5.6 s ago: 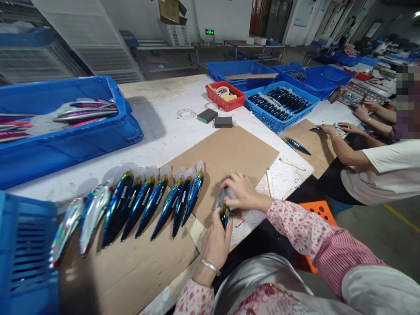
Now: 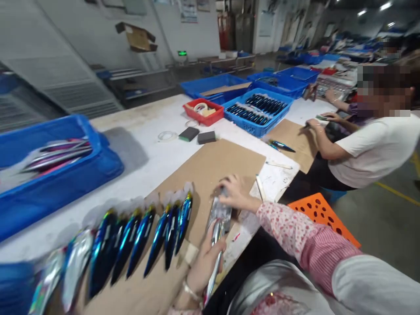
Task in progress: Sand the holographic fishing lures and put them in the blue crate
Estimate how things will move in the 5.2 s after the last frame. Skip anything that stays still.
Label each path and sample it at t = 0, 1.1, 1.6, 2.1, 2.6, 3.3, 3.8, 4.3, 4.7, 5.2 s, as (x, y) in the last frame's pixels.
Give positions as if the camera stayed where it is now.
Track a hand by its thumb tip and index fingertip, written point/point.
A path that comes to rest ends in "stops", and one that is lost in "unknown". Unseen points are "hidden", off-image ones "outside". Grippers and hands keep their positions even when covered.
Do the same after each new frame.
gray sanding sponge block: (224, 190) (227, 196) (228, 192) (218, 200) (216, 199) (211, 204) (223, 197) (207, 203) (227, 185) (228, 183)
right hand: (218, 204)/(216, 192) (220, 201)/(219, 190) (224, 199)/(220, 190) (216, 207)/(210, 197) (216, 209)/(209, 199) (214, 208)/(207, 199) (216, 207)/(212, 201) (208, 211)/(201, 201) (234, 176)/(234, 168) (262, 185)/(258, 177)

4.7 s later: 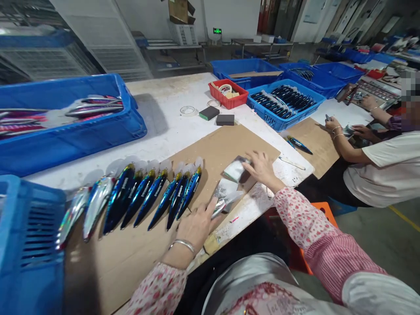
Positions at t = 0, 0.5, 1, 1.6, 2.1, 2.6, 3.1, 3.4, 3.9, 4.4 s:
holographic blue and silver fishing lure: (216, 210) (220, 202) stops
flat cream sanding stick: (270, 192) (268, 174) (259, 180) (240, 171) (238, 172) (237, 173) (238, 170) (236, 171) (236, 172) (237, 175)
left hand: (216, 214)/(215, 200) (215, 203)/(219, 194) stops
right hand: (245, 162)/(247, 154) (271, 178)/(268, 170) (246, 182)/(245, 181) (228, 186)/(231, 191) stops

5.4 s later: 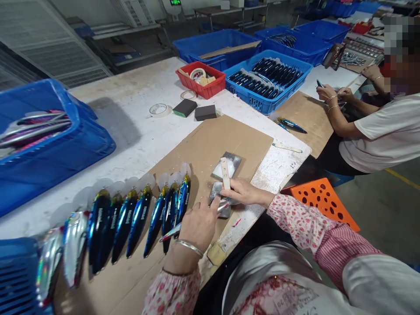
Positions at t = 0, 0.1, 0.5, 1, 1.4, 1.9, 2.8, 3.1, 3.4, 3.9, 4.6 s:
holographic blue and silver fishing lure: (219, 207) (218, 207) (219, 207) (220, 207) (219, 207) (220, 207) (220, 207) (220, 207) (214, 208) (211, 212) (218, 209)
flat cream sanding stick: (225, 174) (224, 175) (228, 172) (225, 175) (227, 174) (230, 173) (228, 174) (230, 174) (260, 164) (247, 191) (228, 171)
left hand: (214, 211)/(217, 198) (213, 210)/(216, 198) (215, 211)/(218, 198) (212, 210)/(217, 199) (212, 209)/(217, 199) (213, 210)/(218, 198) (213, 209)/(217, 198) (211, 209)/(217, 198) (211, 213)/(212, 198) (224, 209)/(219, 207) (222, 212)/(219, 199)
right hand: (219, 193)/(225, 193) (219, 193)/(225, 192) (221, 190)/(226, 193) (219, 192)/(225, 193) (220, 192)/(227, 196) (221, 190)/(225, 192) (221, 192)/(227, 195) (221, 188)/(225, 191) (244, 169)/(242, 171) (234, 200)/(232, 201) (224, 190)/(228, 194)

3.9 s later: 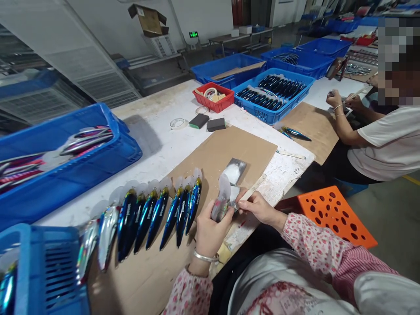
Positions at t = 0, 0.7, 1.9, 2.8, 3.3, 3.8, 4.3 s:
holographic blue and silver fishing lure: (219, 210) (226, 210) stops
flat cream sanding stick: (251, 192) (236, 174) stops
right hand: (240, 199)/(238, 201) (231, 192)/(235, 196) stops

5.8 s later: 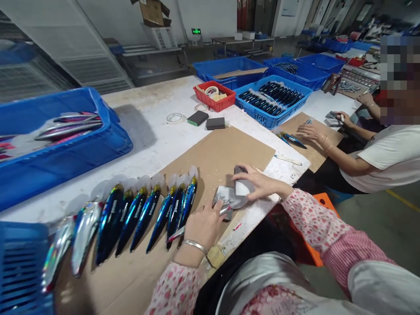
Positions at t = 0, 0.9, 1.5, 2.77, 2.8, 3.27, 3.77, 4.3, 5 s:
holographic blue and silver fishing lure: (221, 211) (224, 212) (225, 212) (219, 210) (220, 210) (218, 212) (218, 212) (215, 223) (217, 222)
gray sanding sponge block: (241, 181) (243, 181) (245, 179) (234, 171) (234, 172) (231, 185) (238, 170) (248, 171) (221, 188)
left hand: (223, 213)/(220, 204) (224, 215)/(221, 206) (224, 215)/(221, 205) (220, 214)/(220, 205) (220, 214)/(220, 205) (219, 213)/(219, 205) (220, 213)/(220, 204) (219, 216)/(219, 214) (219, 227)/(213, 216)
right hand: (245, 199)/(232, 179) (231, 190)/(231, 186) (232, 189)/(231, 186) (226, 184)/(226, 180) (227, 183)/(226, 180) (226, 188)/(226, 185) (231, 178)/(230, 175) (241, 167)/(241, 164) (216, 193)/(216, 188)

